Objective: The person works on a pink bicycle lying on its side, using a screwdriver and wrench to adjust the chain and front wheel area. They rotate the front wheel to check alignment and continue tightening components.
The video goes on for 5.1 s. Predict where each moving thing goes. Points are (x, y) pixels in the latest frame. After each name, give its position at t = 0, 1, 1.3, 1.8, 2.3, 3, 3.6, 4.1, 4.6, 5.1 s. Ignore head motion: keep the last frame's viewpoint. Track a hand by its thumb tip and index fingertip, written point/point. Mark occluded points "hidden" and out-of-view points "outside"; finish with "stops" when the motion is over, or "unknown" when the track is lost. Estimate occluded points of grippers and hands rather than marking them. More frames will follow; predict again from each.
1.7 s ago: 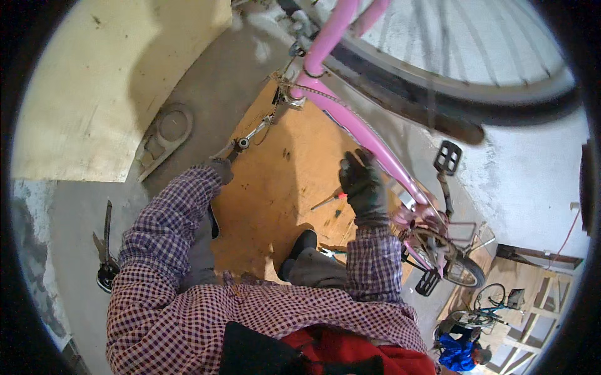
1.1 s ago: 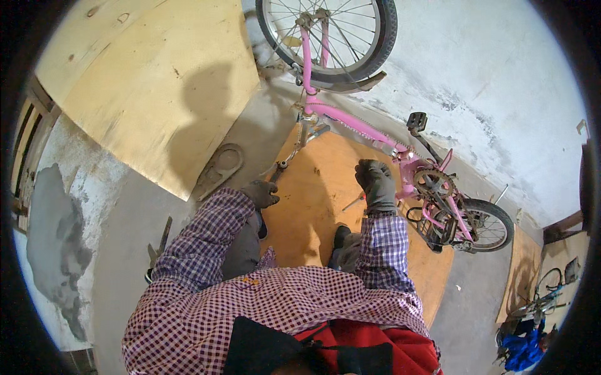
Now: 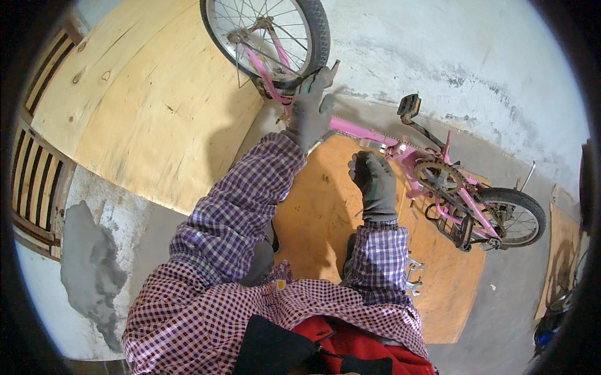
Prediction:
left hand: (330, 96)/(327, 69) (315, 107)/(319, 77) (308, 121)/(304, 87) (283, 164)/(282, 148) (280, 180)/(283, 173) (282, 145)/(277, 150) (324, 151)/(321, 152) (336, 165)/(336, 164) (330, 170)/(329, 170) (325, 169)/(324, 168)
right hand: (371, 157)/(363, 155) (369, 168)/(362, 164) (356, 182)/(352, 176) (333, 163)/(332, 162) (309, 124)/(307, 123) (313, 110)/(311, 112) (358, 115)/(354, 113) (384, 131)/(385, 130) (386, 129)/(389, 129) (366, 124)/(368, 124)

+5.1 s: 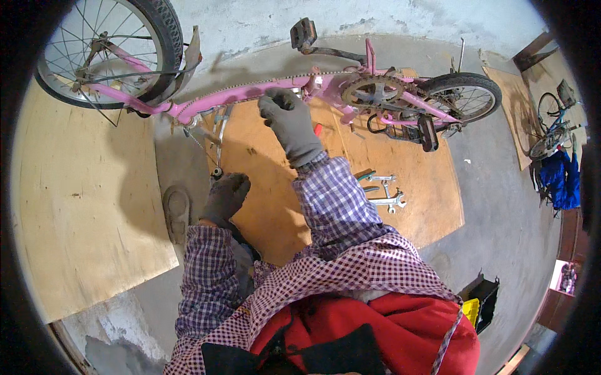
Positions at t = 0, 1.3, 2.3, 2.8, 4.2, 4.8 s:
silver folding-frame latch lever: (294, 92) (286, 99) (281, 96) (284, 99) (320, 111) (307, 113)
left hand: (246, 185)/(245, 182) (259, 189)/(257, 185) (258, 193)/(256, 189) (256, 188)/(253, 184) (235, 200)/(233, 194) (236, 197)/(234, 191)
right hand: (264, 99)/(268, 95) (277, 106)/(278, 108) (287, 95)/(277, 95) (288, 99)/(282, 104) (301, 134)/(305, 141) (280, 135)/(281, 143)

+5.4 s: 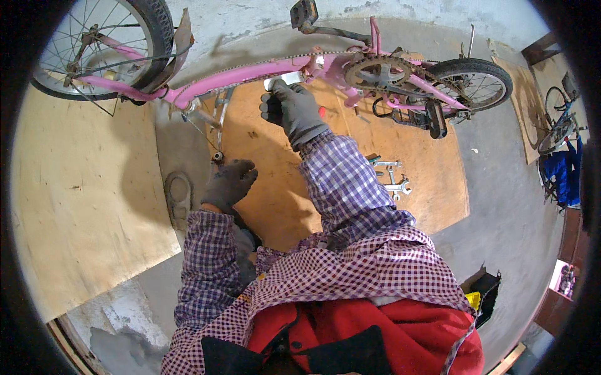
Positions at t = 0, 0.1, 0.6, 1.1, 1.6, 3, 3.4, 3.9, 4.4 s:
silver folding-frame latch lever: (284, 80) (287, 78) (302, 74) (277, 77) (260, 80) (247, 82) (300, 69) (286, 67) (326, 59)
left hand: (253, 173)/(250, 167) (260, 173)/(256, 167) (260, 133)/(256, 124) (267, 91)/(258, 75) (252, 83)/(242, 75) (246, 89)/(238, 78) (293, 78)/(284, 63) (289, 76)/(277, 72) (320, 65)/(318, 61)
right hand: (274, 82)/(271, 88) (279, 79)/(274, 86) (294, 77)/(291, 81) (289, 86)/(287, 87) (287, 86)/(284, 85) (271, 96)/(275, 95) (323, 75)/(322, 74) (316, 70)/(316, 70) (354, 65)/(350, 64)

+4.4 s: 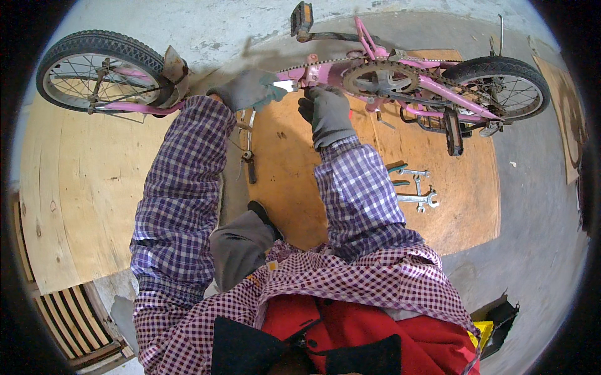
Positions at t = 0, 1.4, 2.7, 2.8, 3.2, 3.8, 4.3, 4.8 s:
silver folding-frame latch lever: (284, 85) (275, 89) (259, 97) (261, 97) (265, 97) (282, 107) (286, 112) (292, 111)
left hand: (273, 95)/(278, 88) (262, 99)/(260, 100) (259, 104)/(245, 92) (259, 103)/(247, 91) (262, 107)/(252, 93) (278, 119)/(267, 114) (289, 126)/(276, 123) (302, 129)/(290, 125)
right hand: (309, 89)/(307, 88) (308, 87)/(305, 89) (294, 99)/(293, 95) (294, 99)/(293, 96) (293, 99)/(290, 97) (299, 100)/(296, 101) (307, 104)/(303, 105) (298, 110)/(302, 110)

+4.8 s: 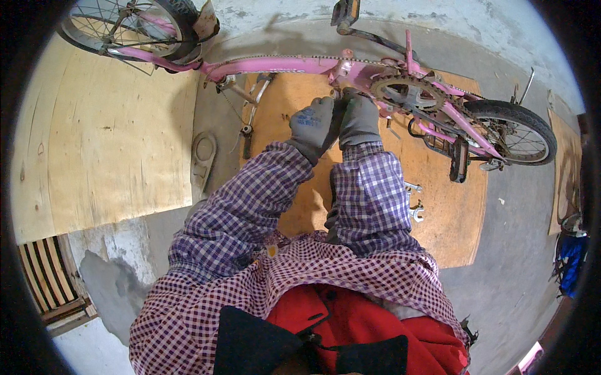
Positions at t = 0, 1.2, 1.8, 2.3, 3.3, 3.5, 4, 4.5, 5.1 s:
silver folding-frame latch lever: (335, 95) (318, 74) (333, 89) (383, 95) (350, 90) (345, 72) (332, 61) (325, 63) (325, 64)
left hand: (341, 115)/(329, 108) (315, 78)/(306, 68) (323, 101)/(317, 93) (396, 111)/(392, 115) (352, 111)/(347, 115) (339, 82)/(331, 75) (326, 66)/(324, 41) (318, 70)/(318, 42) (316, 74)/(310, 65)
right hand: (334, 96)/(337, 97) (329, 86)/(326, 82) (340, 93)/(339, 94) (330, 105)/(332, 93) (324, 105)/(327, 94) (324, 106)/(327, 93) (317, 95)/(320, 88) (308, 97)/(312, 88) (310, 98)/(314, 89)

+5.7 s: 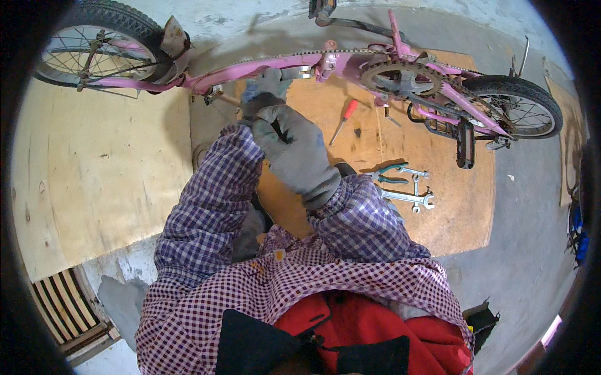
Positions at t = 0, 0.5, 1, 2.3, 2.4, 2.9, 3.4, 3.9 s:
left hand: (284, 84)/(285, 76) (286, 86)/(278, 83) (268, 85)/(268, 81) (267, 96)/(263, 93) (266, 96)/(262, 92) (251, 111)/(242, 102) (187, 204)/(188, 203) (155, 215)/(156, 214)
right hand: (260, 127)/(262, 120) (258, 130)/(259, 124) (257, 121)/(263, 124) (297, 103)/(300, 89) (296, 102)/(299, 89) (287, 104)/(287, 102) (222, 178)/(236, 179) (183, 196)/(197, 195)

